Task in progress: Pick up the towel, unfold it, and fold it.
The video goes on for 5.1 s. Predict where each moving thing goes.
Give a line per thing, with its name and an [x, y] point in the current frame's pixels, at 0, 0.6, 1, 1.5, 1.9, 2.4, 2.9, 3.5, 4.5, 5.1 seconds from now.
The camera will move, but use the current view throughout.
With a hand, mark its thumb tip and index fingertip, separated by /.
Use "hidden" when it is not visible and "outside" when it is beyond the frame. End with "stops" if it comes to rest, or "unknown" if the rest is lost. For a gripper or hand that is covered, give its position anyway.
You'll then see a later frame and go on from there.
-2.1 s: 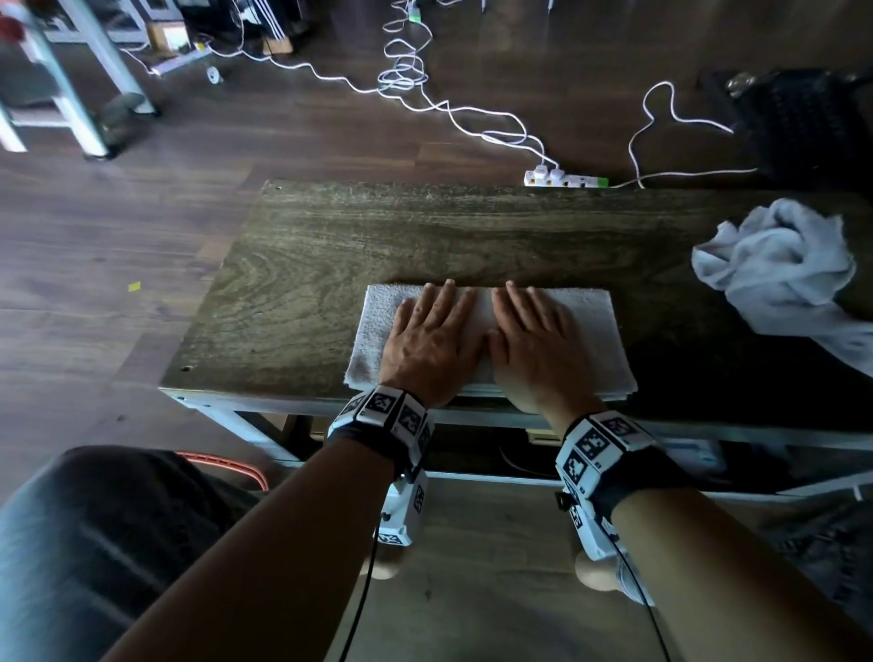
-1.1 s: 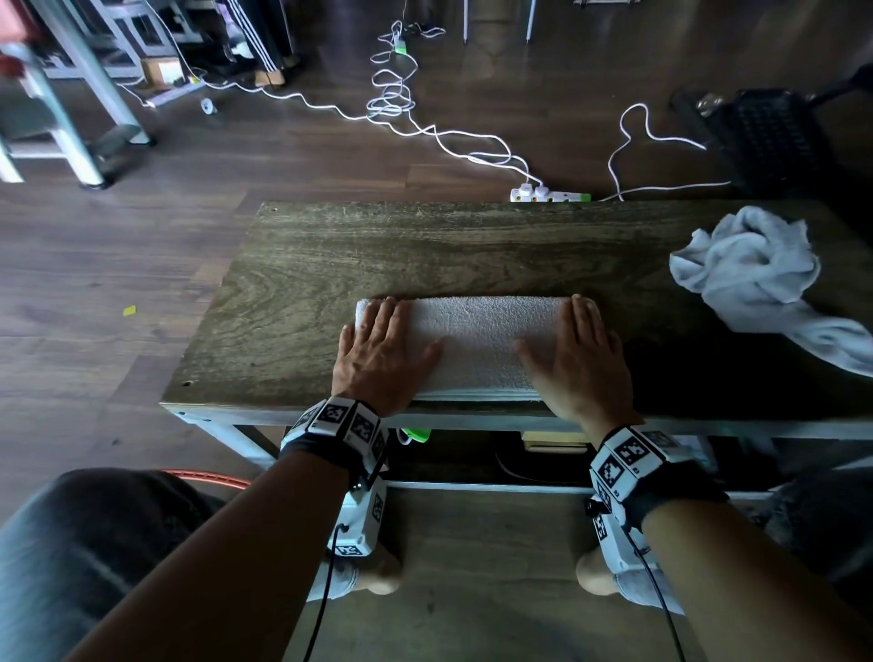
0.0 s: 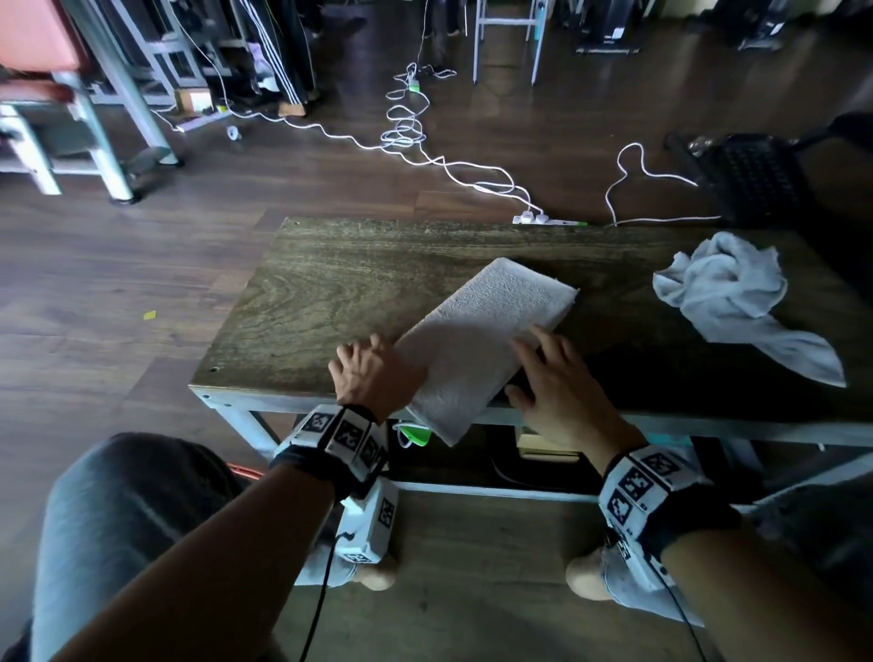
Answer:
white towel with checkered stripe: [477, 344] [503, 334] [480, 347] [491, 341] [498, 341] [481, 337] [458, 341] stops
left hand: [430, 364]/[384, 351] [440, 330]/[458, 345] [447, 353]/[442, 347] [459, 318]/[448, 322] [466, 310]/[451, 307] [450, 293]/[433, 290] [498, 364]/[492, 329] [477, 333]/[479, 309] [451, 335]/[458, 303] [427, 336]/[425, 303]
right hand: [509, 388]/[514, 340] [496, 397]/[494, 369] [507, 342]/[507, 333] [529, 335]/[530, 335] [540, 330]/[539, 342] [514, 333]/[531, 305] [510, 344]/[509, 342] [508, 349]/[499, 325] [454, 330]/[475, 306] [482, 340]/[505, 314]

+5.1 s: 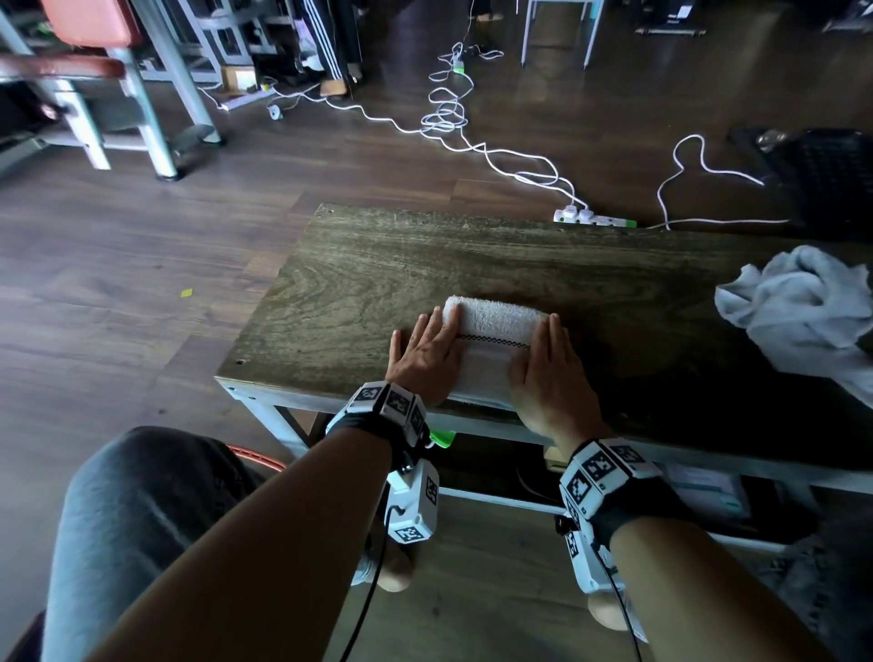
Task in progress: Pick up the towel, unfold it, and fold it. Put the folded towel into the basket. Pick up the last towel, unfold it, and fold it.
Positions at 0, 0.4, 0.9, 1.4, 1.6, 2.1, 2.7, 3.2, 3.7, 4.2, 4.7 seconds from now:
white towel with checkered stripe: [490, 351] [490, 355] [477, 361] [388, 352] [321, 353] [118, 458] [142, 615] [192, 552] [190, 554] [158, 559] hidden
left hand: [460, 341]/[459, 306] [450, 347]/[439, 324] [458, 332]/[445, 343] [347, 311]/[347, 309] [266, 319]/[259, 319] [58, 432]/[46, 457] [94, 647]/[92, 642] [178, 568]/[179, 564] [175, 568]/[183, 562] [116, 490]/[125, 496] [181, 381]/[209, 374]
right hand: [519, 351]/[546, 323] [525, 365]/[552, 337] [525, 367]/[541, 351] [435, 325]/[431, 338] [370, 306]/[401, 286] [189, 390]/[210, 390] [156, 559]/[152, 550] [186, 520]/[195, 510] [192, 532]/[203, 511] [123, 470]/[135, 474] [209, 343]/[228, 360]

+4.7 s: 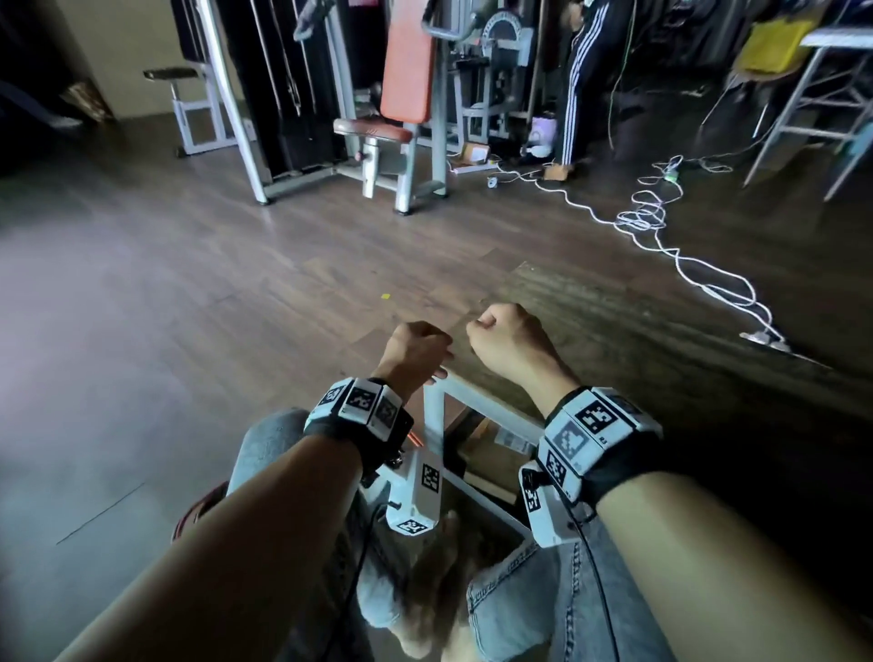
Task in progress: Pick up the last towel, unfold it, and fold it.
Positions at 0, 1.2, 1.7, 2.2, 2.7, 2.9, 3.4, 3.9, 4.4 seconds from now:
white towel with checkered stripe: outside outside outside outside [814, 457] [806, 461] [800, 452] [757, 448] [749, 436]
left hand: [436, 342]/[448, 346] outside outside [808, 458]/[838, 447] [688, 374]/[698, 366] [685, 417]/[687, 373] [735, 482]/[755, 449] [754, 492]/[742, 446] [765, 487]/[754, 469]
right hand: [470, 324]/[473, 339] outside outside [818, 515]/[829, 480] [805, 527]/[817, 507] [806, 528]/[804, 526] [793, 535]/[814, 513] [796, 533]/[805, 512] [814, 527]/[805, 506]

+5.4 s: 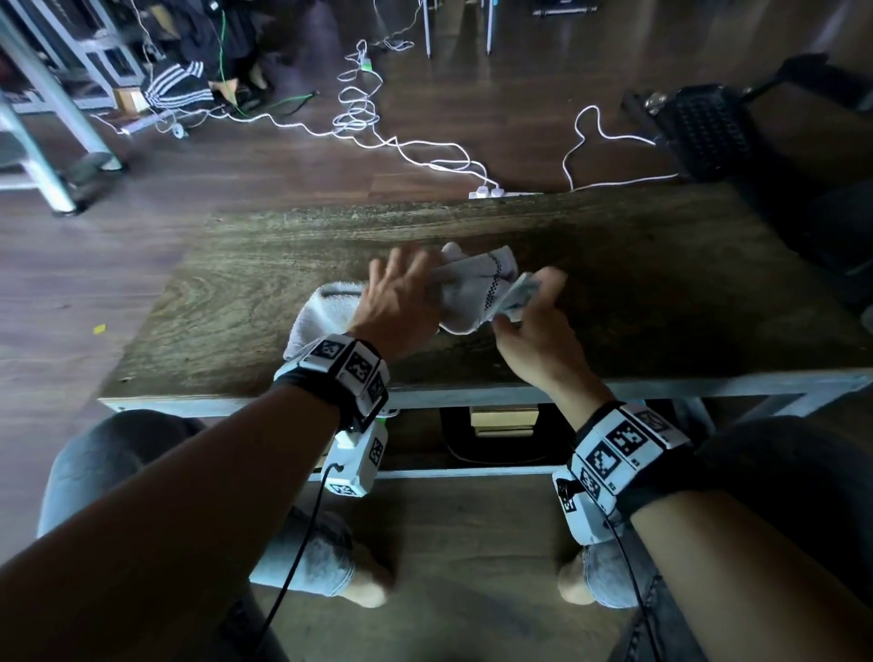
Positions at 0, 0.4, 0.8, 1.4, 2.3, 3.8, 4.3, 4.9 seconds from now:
white towel with checkered stripe: [426, 293] [424, 301] [432, 328] [466, 323] [366, 287] [385, 131] [384, 137] [367, 139]
left hand: [432, 302]/[433, 277] [431, 299]/[423, 271] [470, 310]/[492, 293] [488, 290]/[480, 279] [304, 231]/[263, 245] [305, 88]/[299, 102] [284, 93]/[285, 91] [272, 103]/[276, 111]
right hand: [495, 317]/[523, 279] [494, 299]/[485, 302] [503, 304]/[490, 319] [536, 273]/[528, 275] [526, 178]/[515, 183] [483, 84]/[466, 86] [485, 87]/[478, 82] [473, 80]/[465, 72]

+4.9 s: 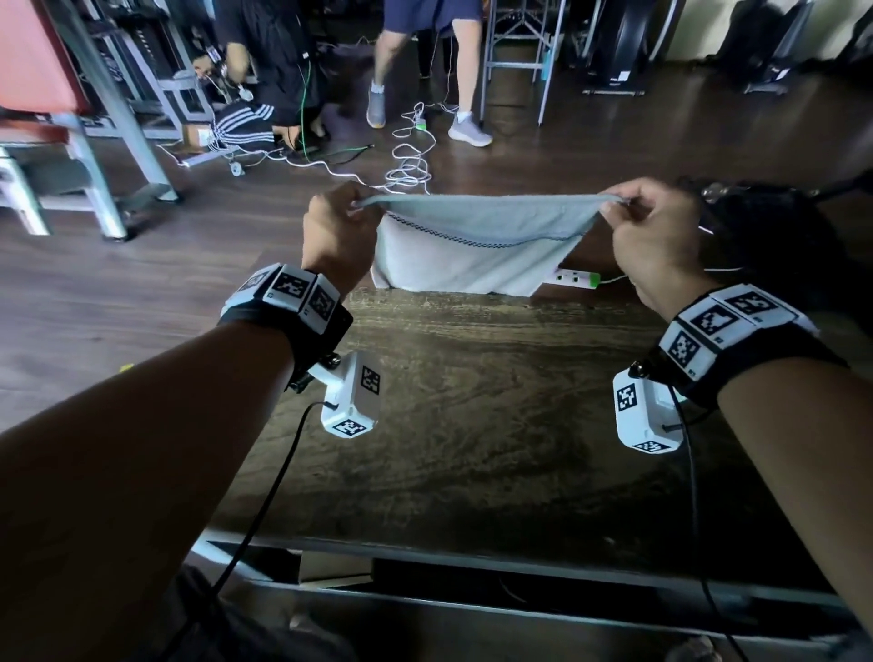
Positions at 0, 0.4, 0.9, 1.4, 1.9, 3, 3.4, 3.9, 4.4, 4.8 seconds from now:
white towel with checkered stripe: [477, 248] [500, 283] [512, 432] [516, 597] [504, 555] [497, 449] [498, 475] [520, 499] [524, 485] [526, 488]
left hand: [380, 202]/[381, 209] [385, 262]/[382, 271] [376, 415]/[360, 424] [344, 561]/[349, 553] [360, 462]/[353, 466] [412, 351]/[420, 348] [388, 409]/[388, 400] [550, 440]/[545, 430] [562, 396]/[567, 396] [573, 401]/[559, 410]
right hand: [609, 201]/[602, 193] [631, 270]/[622, 264] [686, 459]/[683, 468] [751, 652]/outside [692, 479]/[681, 483] [590, 355]/[589, 353] [596, 418]/[584, 418] [561, 438]/[567, 432] [586, 418]/[578, 403] [581, 409]/[588, 402]

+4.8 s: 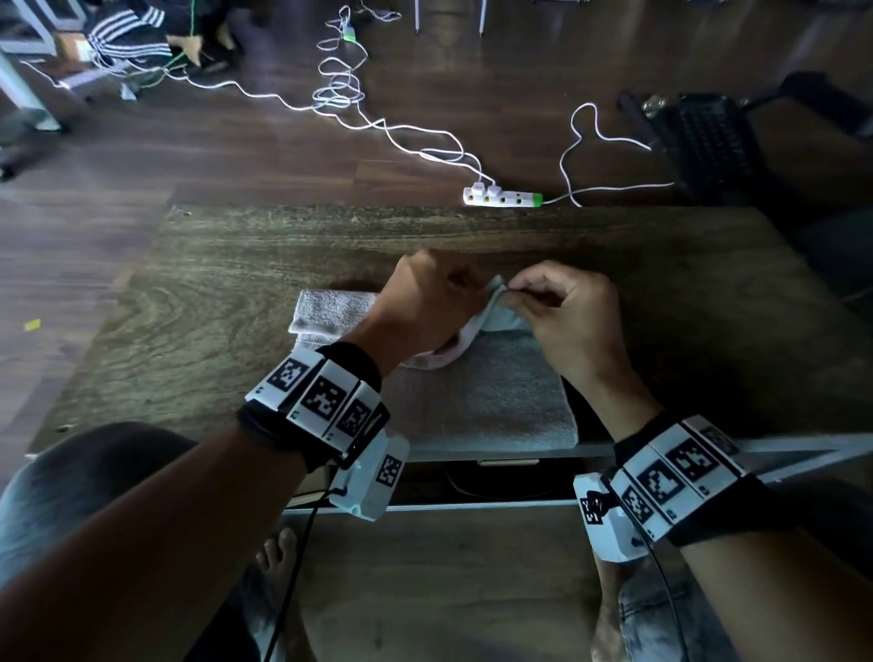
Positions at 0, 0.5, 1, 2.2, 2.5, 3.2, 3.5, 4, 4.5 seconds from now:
white towel with checkered stripe: [450, 377] [446, 376] [446, 377] [454, 375] [459, 375] [442, 348] [444, 236] [415, 309] [415, 347]
left hand: [491, 286]/[478, 299] [462, 302]/[476, 298] [471, 304]/[480, 298] [421, 315]/[426, 297] [361, 307]/[361, 295] [221, 194]/[242, 194] [198, 66]/[214, 56] [251, 331]/[260, 327] [286, 334]/[282, 339]
right hand: [500, 296]/[507, 288] [493, 292]/[495, 288] [494, 296]/[488, 288] [563, 262]/[560, 253] [616, 259]/[613, 250] [671, 173]/[666, 166] [688, 38]/[679, 28] [579, 313]/[573, 319] [555, 326]/[547, 332]

